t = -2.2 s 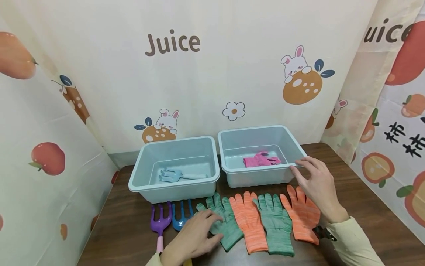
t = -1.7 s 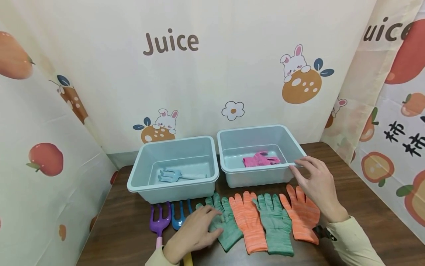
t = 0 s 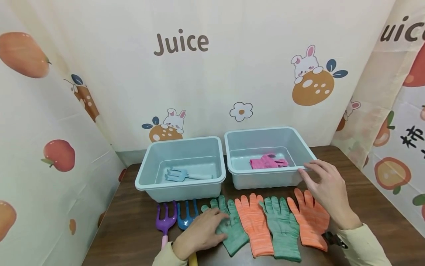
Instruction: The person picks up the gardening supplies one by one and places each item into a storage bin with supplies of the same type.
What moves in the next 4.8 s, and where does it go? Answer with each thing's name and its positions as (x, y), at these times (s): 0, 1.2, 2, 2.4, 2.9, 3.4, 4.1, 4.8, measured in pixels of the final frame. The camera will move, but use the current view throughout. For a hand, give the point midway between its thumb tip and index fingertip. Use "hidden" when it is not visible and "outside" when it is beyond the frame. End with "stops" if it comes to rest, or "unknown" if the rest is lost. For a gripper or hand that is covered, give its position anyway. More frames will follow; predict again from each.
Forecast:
green gardening glove: (230, 225) (231, 227) (230, 224) (232, 225) (235, 223) (237, 221) (237, 215) (242, 210)

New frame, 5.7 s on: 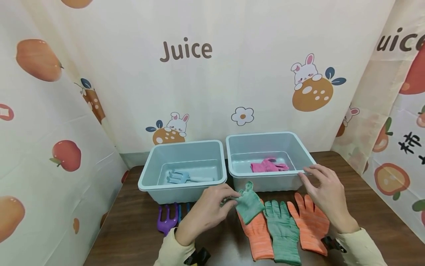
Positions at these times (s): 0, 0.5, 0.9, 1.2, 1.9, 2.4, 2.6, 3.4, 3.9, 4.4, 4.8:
green gardening glove: (248, 203) (249, 198) (249, 193) (250, 190) (251, 185) (251, 180) (251, 179) (255, 168) (257, 165) (256, 159) (257, 156)
left hand: (240, 202) (241, 197) (241, 192) (241, 189) (243, 182) (244, 177) (244, 176) (247, 166) (249, 161) (248, 155) (249, 153)

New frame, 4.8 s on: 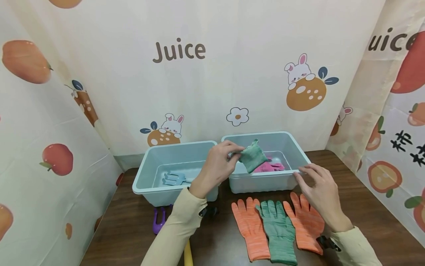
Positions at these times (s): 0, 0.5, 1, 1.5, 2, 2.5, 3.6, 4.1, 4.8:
green gardening glove: (252, 157) (248, 153) (252, 153) (259, 154) (260, 149) (259, 149) (250, 168) stops
left hand: (243, 153) (242, 149) (246, 149) (252, 150) (253, 147) (253, 147) (256, 151) (256, 154) (256, 157)

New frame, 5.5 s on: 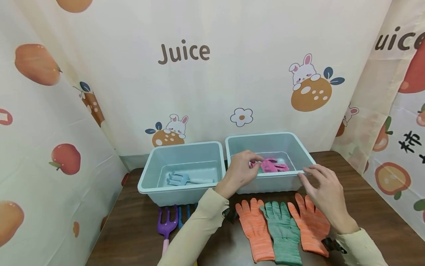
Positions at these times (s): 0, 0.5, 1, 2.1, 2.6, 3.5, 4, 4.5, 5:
left hand: (264, 163) (264, 167) (268, 173) (270, 188) (271, 201) (270, 211) (269, 213) (265, 217) (264, 223)

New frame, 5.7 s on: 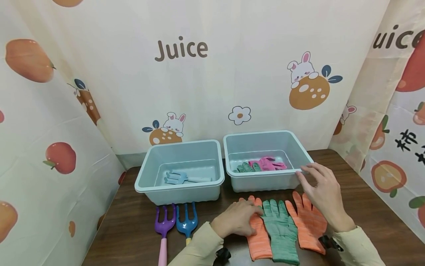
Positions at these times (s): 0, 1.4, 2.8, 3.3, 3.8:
orange gardening glove: (256, 228) (256, 226) (255, 224) (255, 221) (257, 215)
left hand: (261, 227) (261, 224) (258, 220) (258, 218) (258, 213)

